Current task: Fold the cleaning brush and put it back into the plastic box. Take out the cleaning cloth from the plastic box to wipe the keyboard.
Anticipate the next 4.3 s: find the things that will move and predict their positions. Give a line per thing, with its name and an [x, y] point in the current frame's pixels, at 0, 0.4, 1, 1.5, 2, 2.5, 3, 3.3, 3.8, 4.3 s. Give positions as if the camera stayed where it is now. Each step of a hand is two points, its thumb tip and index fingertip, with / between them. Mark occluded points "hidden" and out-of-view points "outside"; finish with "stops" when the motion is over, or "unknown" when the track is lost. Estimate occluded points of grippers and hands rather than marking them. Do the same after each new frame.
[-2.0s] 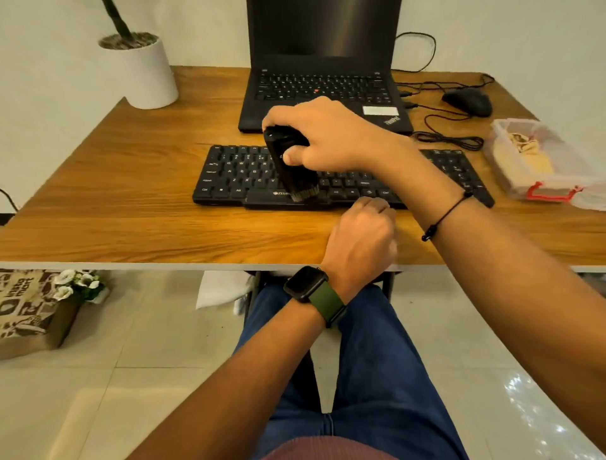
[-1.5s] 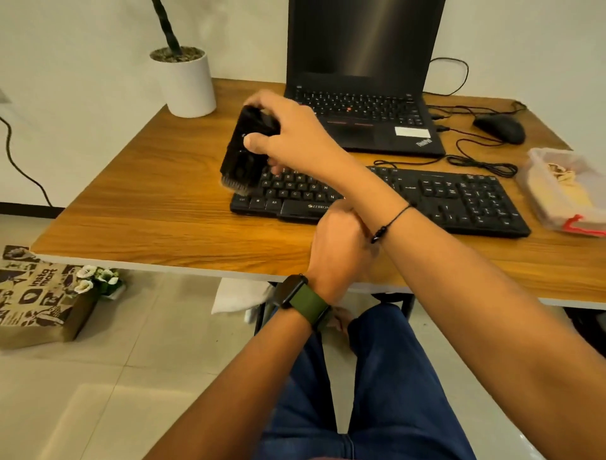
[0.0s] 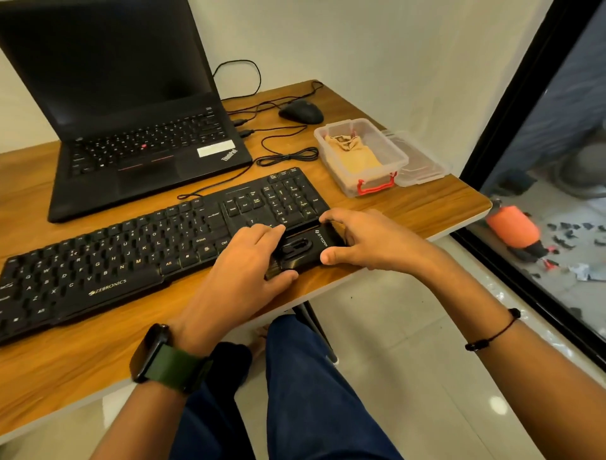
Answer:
yellow cleaning cloth: [353, 155] [353, 155] [340, 157] [356, 134] [183, 140] outside [3, 262] outside outside outside
left hand: [299, 265]/[290, 210] [332, 129]/[343, 105] [335, 139]/[334, 106] [316, 123]/[325, 92] [142, 98]/[150, 89] outside [70, 304]/outside [5, 335]/outside [77, 306]/outside [82, 310]/outside
right hand: [314, 251]/[312, 213] [365, 116]/[363, 109] [347, 161]/[332, 135] [354, 109]/[353, 119] [150, 89]/[169, 125] outside [9, 261]/outside [5, 227]/outside outside outside

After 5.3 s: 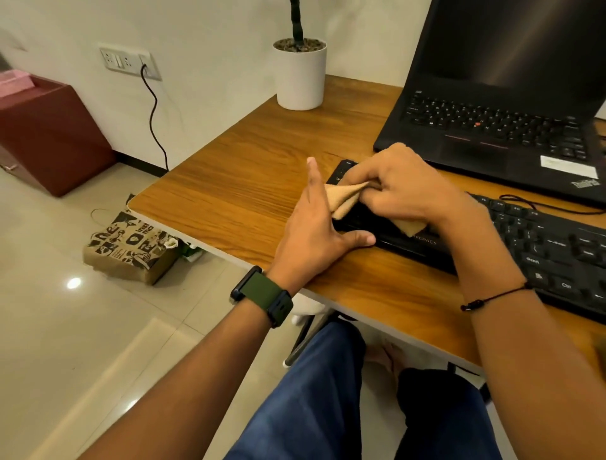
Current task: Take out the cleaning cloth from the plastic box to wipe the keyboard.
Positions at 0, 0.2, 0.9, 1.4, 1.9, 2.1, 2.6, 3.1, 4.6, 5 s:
yellow cleaning cloth: [348, 199] [347, 172] [347, 212] [361, 211] [362, 175] [358, 196] [356, 210] [394, 180] [371, 226] [465, 185]
left hand: [378, 235]/[308, 152] [378, 234]/[308, 151] [376, 233]/[308, 145] [378, 232]/[308, 146] [384, 235]/[316, 146] [381, 234]/[315, 145] [382, 233]/[317, 146] stops
right hand: [364, 191]/[328, 192] [367, 168]/[338, 152] [371, 225]/[345, 218] [398, 213]/[358, 211] [385, 174]/[356, 159] [380, 189]/[346, 174] [374, 215]/[346, 201] [415, 180]/[387, 165] [389, 229]/[359, 220] [481, 175]/[452, 165]

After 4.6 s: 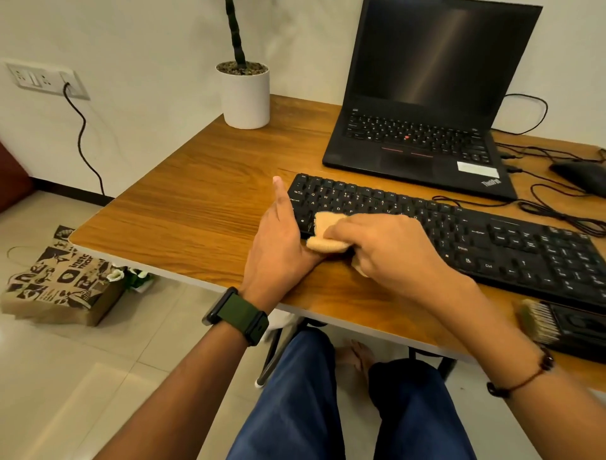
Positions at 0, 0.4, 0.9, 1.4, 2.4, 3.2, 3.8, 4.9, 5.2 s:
yellow cleaning cloth: [330, 234] [403, 191] [390, 236] [354, 213] [456, 229] [404, 214] [429, 201] [455, 204] [487, 216]
left hand: [340, 243]/[276, 169] [341, 242]/[276, 167] [340, 241]/[278, 167] [338, 242]/[277, 168] [341, 242]/[280, 169] [341, 243]/[280, 169] [341, 242]/[280, 169] [449, 254]/[420, 192] [466, 263]/[428, 199]
right hand: [346, 235]/[318, 230] [415, 181]/[391, 174] [398, 222]/[372, 206] [365, 218]/[351, 200] [464, 238]/[464, 226] [415, 225]/[404, 205] [434, 209]/[430, 199] [471, 207]/[462, 191] [502, 197]/[481, 176]

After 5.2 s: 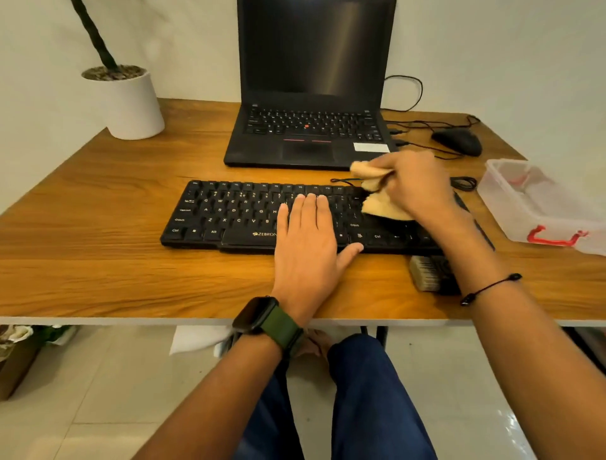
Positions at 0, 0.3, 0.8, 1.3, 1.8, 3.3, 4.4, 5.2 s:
yellow cleaning cloth: [377, 190] [380, 192] [404, 186] [432, 192] [436, 191] [404, 207] [453, 219] [375, 226]
left hand: [361, 236]/[320, 183] [364, 236]/[323, 186] [364, 236]/[324, 186] [362, 238]/[324, 190] [364, 236]/[324, 188] [364, 236]/[322, 187] [365, 237]/[323, 190] [358, 246]/[316, 206]
right hand: [384, 170]/[366, 153] [393, 189]/[375, 173] [417, 189]/[409, 177] [443, 182]/[436, 173] [446, 181]/[437, 168] [407, 220]/[400, 201] [460, 214]/[456, 197] [390, 232]/[359, 219]

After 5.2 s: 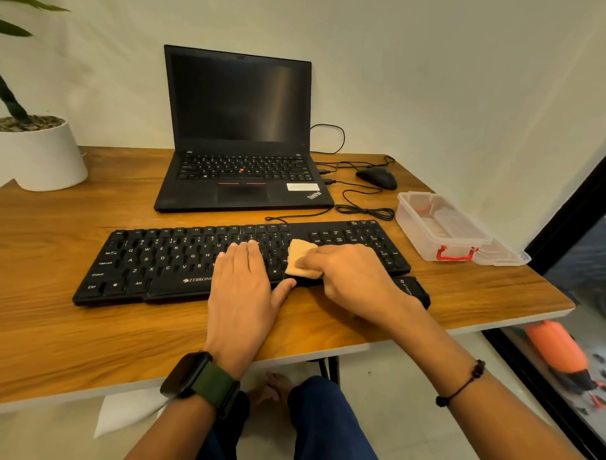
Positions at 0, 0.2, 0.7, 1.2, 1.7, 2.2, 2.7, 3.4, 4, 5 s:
yellow cleaning cloth: [304, 259] [314, 267] [317, 273] [338, 256] [357, 246] [377, 239] [364, 252] [350, 229] [297, 222] [316, 243]
left hand: [291, 280]/[249, 245] [292, 277]/[252, 235] [294, 272]/[252, 230] [294, 272]/[253, 231] [294, 272]/[252, 232] [294, 274]/[252, 235] [292, 277]/[250, 240] [295, 272]/[252, 231] stops
right hand: [317, 264]/[290, 254] [330, 267]/[298, 264] [335, 272]/[302, 272] [356, 256]/[324, 254] [375, 249]/[346, 246] [388, 240]/[370, 227] [384, 249]/[357, 249] [366, 230]/[343, 222] [307, 218]/[305, 209] [322, 240]/[323, 236]

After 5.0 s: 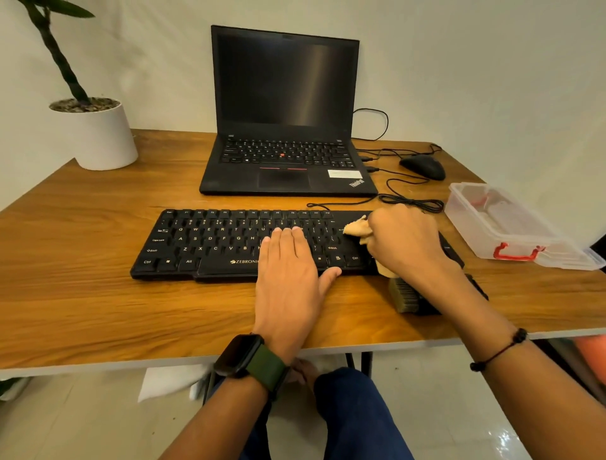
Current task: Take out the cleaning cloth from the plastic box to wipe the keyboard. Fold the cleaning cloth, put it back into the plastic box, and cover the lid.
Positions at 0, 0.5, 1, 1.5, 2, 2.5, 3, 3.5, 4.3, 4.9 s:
yellow cleaning cloth: [362, 232] [352, 224] [330, 228] [317, 269] [289, 275] [288, 308] [285, 312] stops
black keyboard: [298, 244] [298, 244] [298, 244] [298, 244] [298, 244] [298, 244] [311, 243] [308, 239] [309, 215] [298, 222]
left hand: [339, 257]/[296, 213] [338, 262]/[286, 228] [319, 248]/[292, 215] [282, 233]/[287, 229] [251, 292]/[252, 280] [240, 340]/[249, 333] [229, 266]/[228, 222] [231, 272]/[232, 223] [230, 240]/[233, 200] [222, 297]/[219, 314]
right hand: [371, 229]/[371, 225] [360, 212]/[355, 203] [333, 224]/[313, 213] [295, 255]/[288, 245] [321, 281]/[310, 261] [320, 339]/[307, 302] [362, 251]/[362, 212] [358, 267]/[350, 216] [346, 240]/[345, 199] [280, 299]/[282, 271]

